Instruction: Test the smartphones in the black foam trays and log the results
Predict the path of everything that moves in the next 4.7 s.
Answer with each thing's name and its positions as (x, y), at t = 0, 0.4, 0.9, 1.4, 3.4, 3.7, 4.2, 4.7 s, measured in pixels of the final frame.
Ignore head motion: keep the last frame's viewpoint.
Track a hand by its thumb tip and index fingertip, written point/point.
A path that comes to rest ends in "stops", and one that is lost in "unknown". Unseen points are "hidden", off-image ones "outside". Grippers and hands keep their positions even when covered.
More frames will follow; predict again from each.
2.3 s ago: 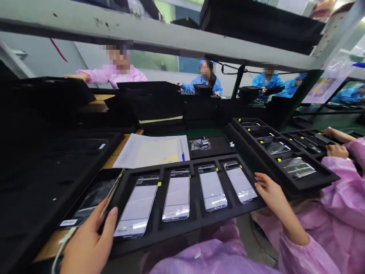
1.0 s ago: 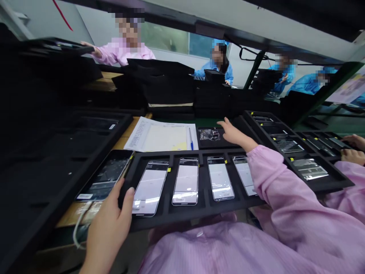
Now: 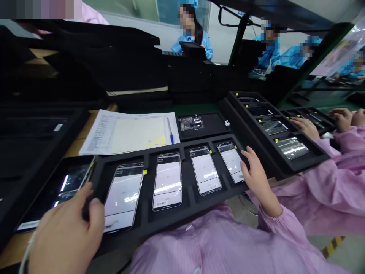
left hand: (98, 202)/(91, 183) (103, 192)/(93, 180) (117, 208)/(119, 196) (138, 212)/(146, 190) (83, 267)/(106, 237) (110, 259)/(128, 230) (96, 227)/(114, 199) (101, 211)/(105, 193)
right hand: (241, 162)/(240, 151) (238, 163)/(236, 154) (206, 176)/(201, 169) (196, 182)/(195, 163) unknown

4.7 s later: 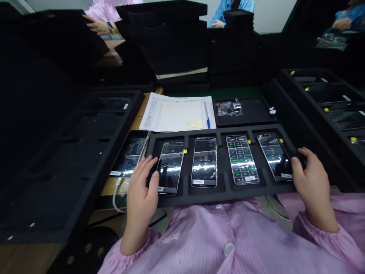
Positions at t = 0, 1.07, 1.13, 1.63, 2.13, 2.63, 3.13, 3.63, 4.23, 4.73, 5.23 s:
smartphone with yellow tag: (170, 167) (170, 167) (170, 167) (170, 167) (170, 167) (170, 167) (170, 167) (170, 167) (170, 167) (170, 167) (163, 166)
right hand: (294, 159)/(297, 148) (270, 170)/(262, 160) (266, 169)/(261, 158) (259, 171)/(260, 159) (258, 171)/(259, 160) (259, 170)/(259, 160) (258, 171)/(258, 160) (259, 169)/(259, 160) (259, 168)/(259, 160) (259, 168)/(258, 160) (225, 196)/(217, 182)

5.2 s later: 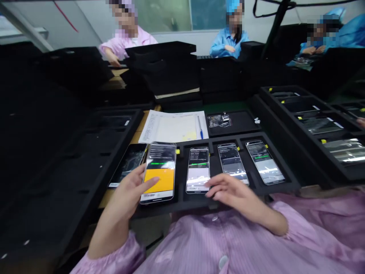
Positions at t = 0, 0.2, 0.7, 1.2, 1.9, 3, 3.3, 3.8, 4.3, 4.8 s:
smartphone with yellow tag: (159, 173) (162, 167) (159, 168) (159, 172) (168, 172) stops
smartphone with yellow tag: (198, 170) (198, 170) (198, 170) (198, 170) (204, 166) stops
smartphone with yellow tag: (232, 163) (232, 163) (232, 163) (232, 163) (232, 163) (232, 163) (237, 163) (242, 149) (227, 134) (262, 174)
small metal test plug: hidden (194, 198) (203, 187) (228, 167) (231, 170) (264, 162) (264, 165) (261, 165) (255, 172) (297, 159)
left hand: (168, 177)/(163, 162) (177, 178)/(162, 169) (184, 180)/(165, 169) (163, 173)/(159, 160) (206, 168)/(198, 157) (203, 168)/(196, 152) (235, 171)/(225, 151) (246, 156)/(232, 145) (230, 147)/(214, 137) (262, 172)/(251, 148)
right hand: (214, 195)/(208, 185) (189, 208)/(183, 197) (192, 192)/(195, 195) (226, 168)/(229, 178) (233, 170)/(237, 178) (266, 161)/(270, 169) (267, 164)/(272, 171) (267, 164)/(257, 160) (261, 170)/(258, 179) (300, 158)/(293, 169)

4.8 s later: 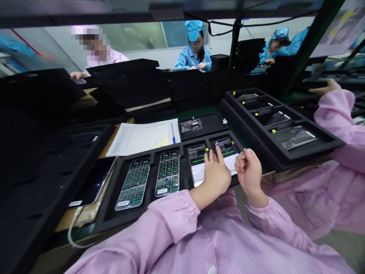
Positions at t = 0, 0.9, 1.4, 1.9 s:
smartphone with yellow tag: (228, 154) (218, 140) (202, 138) (224, 159)
small metal test plug: (245, 151) (232, 166) (246, 159) (245, 156)
left hand: (225, 168)/(217, 148) (221, 142)/(211, 133) (207, 140)/(198, 132) (201, 136)/(192, 120)
right hand: (245, 150)/(245, 161) (227, 165)/(227, 172) (247, 159)/(244, 170) (247, 155)/(244, 167)

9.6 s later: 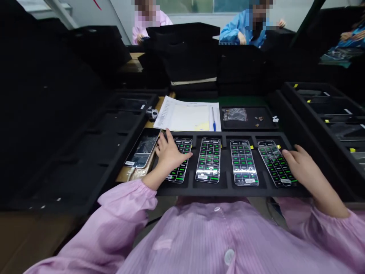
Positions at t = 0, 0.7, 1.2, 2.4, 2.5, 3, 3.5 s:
left hand: (191, 152)/(166, 129) (186, 152)/(170, 128) (187, 149)/(169, 127) (215, 151)/(221, 136) (215, 150)/(221, 136) (181, 157)/(183, 144) (170, 162)/(175, 152)

